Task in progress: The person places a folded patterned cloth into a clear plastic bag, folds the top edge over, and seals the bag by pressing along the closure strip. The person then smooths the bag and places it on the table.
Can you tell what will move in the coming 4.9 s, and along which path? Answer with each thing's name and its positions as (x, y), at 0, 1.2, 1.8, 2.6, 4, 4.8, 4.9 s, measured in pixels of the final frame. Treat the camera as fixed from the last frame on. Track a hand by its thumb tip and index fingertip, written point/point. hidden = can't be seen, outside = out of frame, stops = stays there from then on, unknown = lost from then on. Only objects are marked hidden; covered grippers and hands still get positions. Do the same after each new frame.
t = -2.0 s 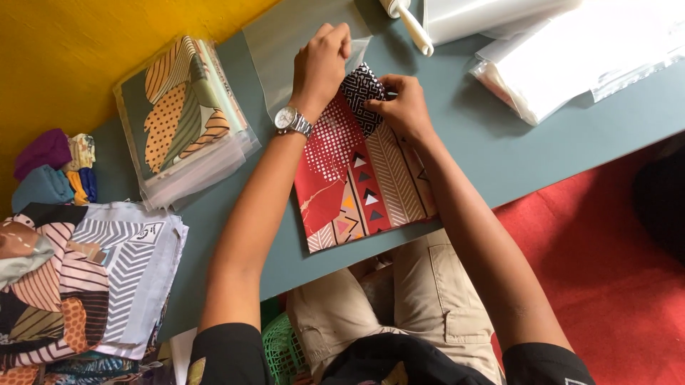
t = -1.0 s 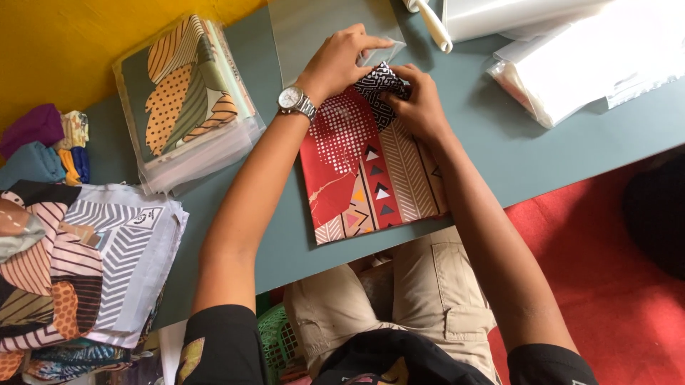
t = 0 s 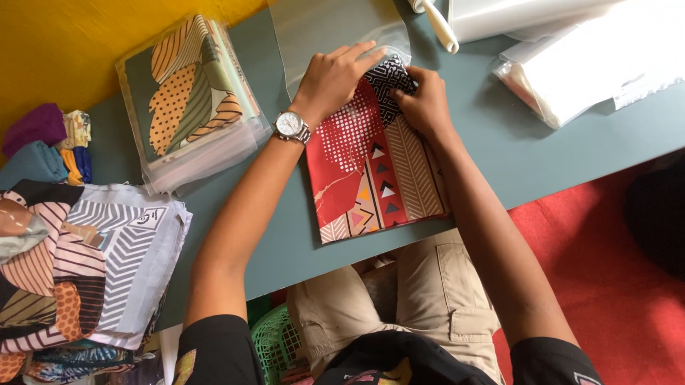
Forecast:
folded red patterned cloth: (375, 155) (375, 150) (377, 142) (366, 145) (372, 142) (359, 134) (359, 134)
clear plastic zip bag: (337, 24) (341, 41) (338, 44) (337, 49) (333, 58) (328, 57) (325, 55)
left hand: (344, 67)/(382, 50) (350, 95)/(372, 89) (357, 98)/(364, 104) (307, 122)/(307, 114) (387, 82)/(388, 104) (300, 147)/(299, 126) (302, 146)/(301, 121)
right hand: (394, 92)/(392, 82) (393, 86)/(426, 67) (393, 81)/(421, 58) (334, 192)/(325, 149) (414, 100)/(440, 115) (364, 214)/(343, 183) (357, 218)/(331, 182)

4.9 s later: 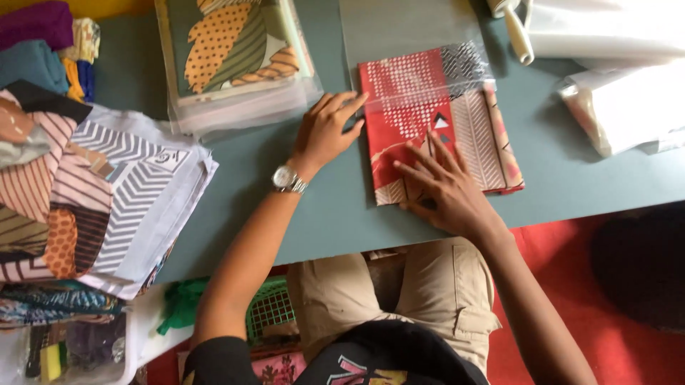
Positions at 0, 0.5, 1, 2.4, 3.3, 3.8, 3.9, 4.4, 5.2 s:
folded red patterned cloth: (437, 123) (435, 125) (417, 149) (412, 147) (420, 139) (421, 139) (421, 138) (419, 131) (417, 131)
clear plastic zip bag: (415, 34) (415, 32) (393, 49) (395, 49) (397, 47) (403, 40) (403, 40) stops
left hand: (359, 122)/(367, 96) (355, 112)/(361, 113) (343, 137)/(345, 134) (451, 107)/(443, 125) (342, 138)/(346, 134) (344, 127)/(343, 132) (345, 127)/(340, 137) (347, 130)/(343, 137) (451, 107)/(451, 114)
right hand: (408, 206)/(395, 165) (394, 206)/(387, 174) (379, 230)/(368, 194) (467, 124)/(471, 129) (356, 226)/(351, 184) (352, 222)/(351, 180) (351, 221)/(351, 180) (348, 203)/(347, 166) (469, 129)/(481, 139)

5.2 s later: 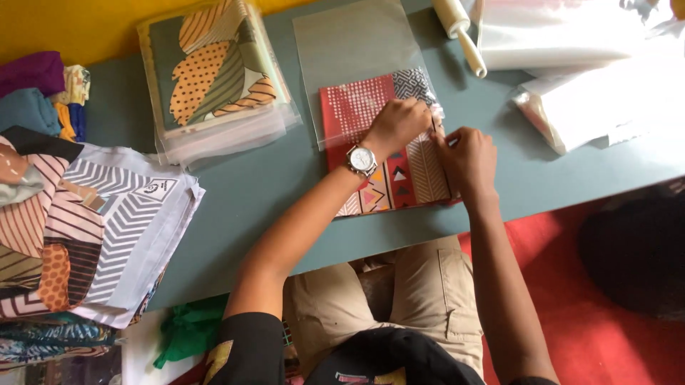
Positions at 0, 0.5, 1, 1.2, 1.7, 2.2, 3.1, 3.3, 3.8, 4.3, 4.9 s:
folded red patterned cloth: (387, 142) (384, 136) (381, 131) (387, 131) (384, 130) (384, 131) (386, 129) (387, 126) (383, 119) (379, 125) (379, 124)
clear plastic zip bag: (362, 64) (375, 66) (376, 67) (379, 66) (374, 66) (370, 66) (375, 68) (377, 65) (374, 71) (372, 74) (368, 73)
left hand: (418, 119)/(418, 124) (420, 115)/(417, 132) (420, 119)/(418, 138) (411, 133)/(413, 126) (326, 143)/(329, 128) (321, 141)/(312, 156) (416, 132)/(415, 125) (416, 124)/(416, 130) (416, 128)/(418, 137) (325, 154)/(327, 137) (322, 145)/(325, 148)
right hand: (435, 136)/(448, 145) (436, 126)/(443, 132) (442, 130)/(446, 142) (442, 138)/(456, 149) (345, 214)/(330, 186) (330, 197)/(326, 167) (439, 158)/(454, 159) (440, 154)/(452, 152) (445, 135)/(453, 129) (371, 200)/(375, 171) (334, 183)/(327, 169)

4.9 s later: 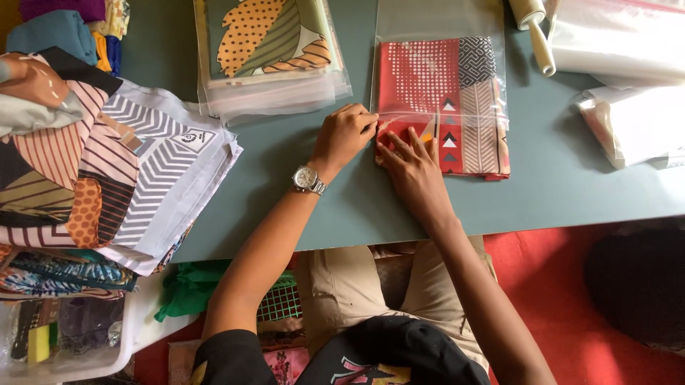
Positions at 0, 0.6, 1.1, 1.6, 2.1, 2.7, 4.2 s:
folded red patterned cloth: (442, 107) (441, 107) (439, 106) (438, 106) (439, 104) (441, 102) (446, 92)
left hand: (374, 121)/(376, 125) (373, 122)/(375, 125) (372, 119)/(369, 129) (376, 120)/(373, 129) (375, 122)/(370, 131) (420, 126)/(433, 119) (464, 131)/(464, 125)
right hand: (383, 162)/(377, 146) (393, 151)/(384, 135) (380, 155)/(388, 148) (382, 134)/(382, 135) (381, 133)/(383, 134) (516, 154)/(525, 165) (486, 146)/(491, 143)

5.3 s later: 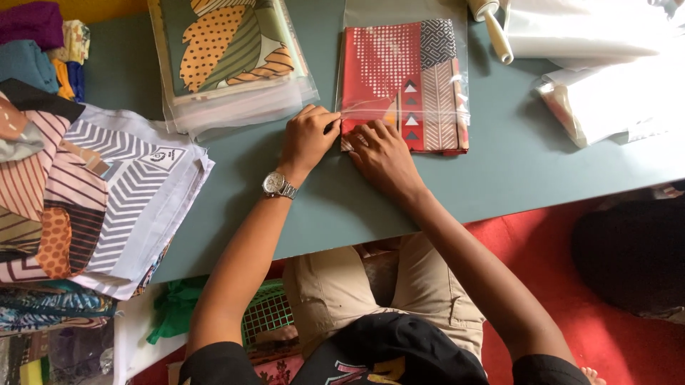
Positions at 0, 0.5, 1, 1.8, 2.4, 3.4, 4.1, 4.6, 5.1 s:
folded red patterned cloth: (404, 88) (403, 87) (401, 87) (403, 85) (401, 85) (398, 106) (406, 120) (405, 119) (402, 115)
clear plastic zip bag: (404, 51) (402, 52) (401, 54) (401, 55) (399, 56) (399, 77) (409, 95) (410, 95) (405, 94)
left hand: (339, 120)/(340, 117) (338, 121)/(340, 119) (341, 120)/(340, 120) (342, 122)/(337, 125) (371, 126)/(375, 123) (437, 144)/(432, 154) (441, 164)/(441, 178) (438, 166)/(437, 182) (398, 162)/(404, 160)
right hand: (352, 154)/(353, 144) (355, 138)/(347, 127) (357, 130)/(352, 132) (346, 116)/(344, 115) (454, 140)/(473, 143) (452, 160)/(467, 167) (452, 188)/(467, 190) (453, 192)/(456, 184) (449, 197)/(454, 181)

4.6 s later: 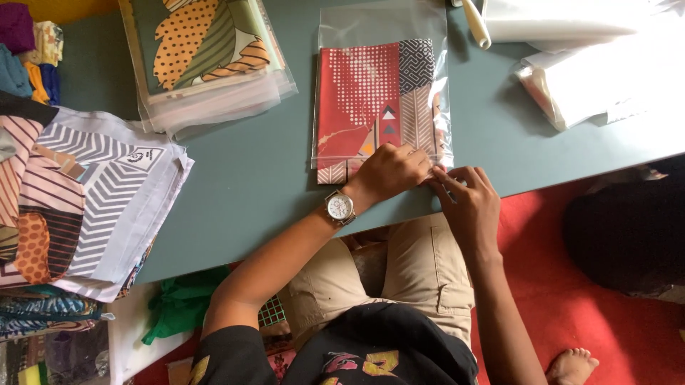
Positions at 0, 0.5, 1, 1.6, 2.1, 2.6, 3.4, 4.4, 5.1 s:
folded red patterned cloth: (378, 110) (376, 106) (374, 106) (378, 103) (377, 101) (375, 99) (380, 94) (380, 97) (386, 89)
left hand: (415, 157)/(414, 173) (374, 154)/(380, 151) (315, 164)/(311, 155) (312, 163)/(308, 167) (310, 160)/(307, 167) (322, 169)/(322, 159) (411, 160)/(407, 157) (321, 187)/(331, 163) (328, 158)/(337, 140)
right hand: (431, 182)/(433, 173) (427, 187)/(431, 170) (327, 178)/(327, 168) (315, 160)/(320, 159) (313, 150)/(322, 155) (414, 178)/(413, 165) (430, 161)/(427, 157) (437, 170)/(424, 155) (443, 141)/(435, 133)

